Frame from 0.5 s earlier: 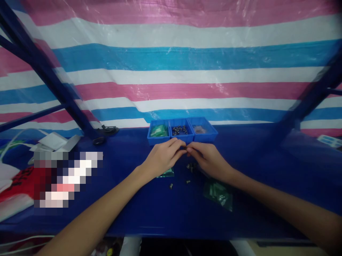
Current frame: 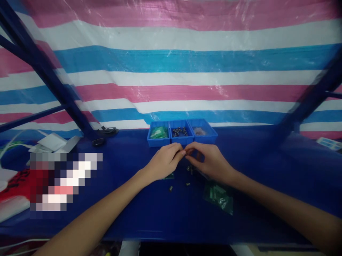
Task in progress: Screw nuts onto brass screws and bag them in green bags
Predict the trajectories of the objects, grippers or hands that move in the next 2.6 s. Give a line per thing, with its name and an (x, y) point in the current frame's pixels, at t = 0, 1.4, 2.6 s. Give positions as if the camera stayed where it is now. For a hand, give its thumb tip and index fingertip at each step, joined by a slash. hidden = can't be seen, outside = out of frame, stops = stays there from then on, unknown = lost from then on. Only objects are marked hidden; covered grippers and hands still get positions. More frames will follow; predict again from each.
small green plastic bag: (168, 176) (173, 160) (188, 150)
left hand: (185, 151)/(181, 158) (179, 162)/(175, 156) (185, 156)/(192, 138)
right hand: (188, 156)/(184, 154) (185, 169)/(180, 167) (191, 151)/(191, 157)

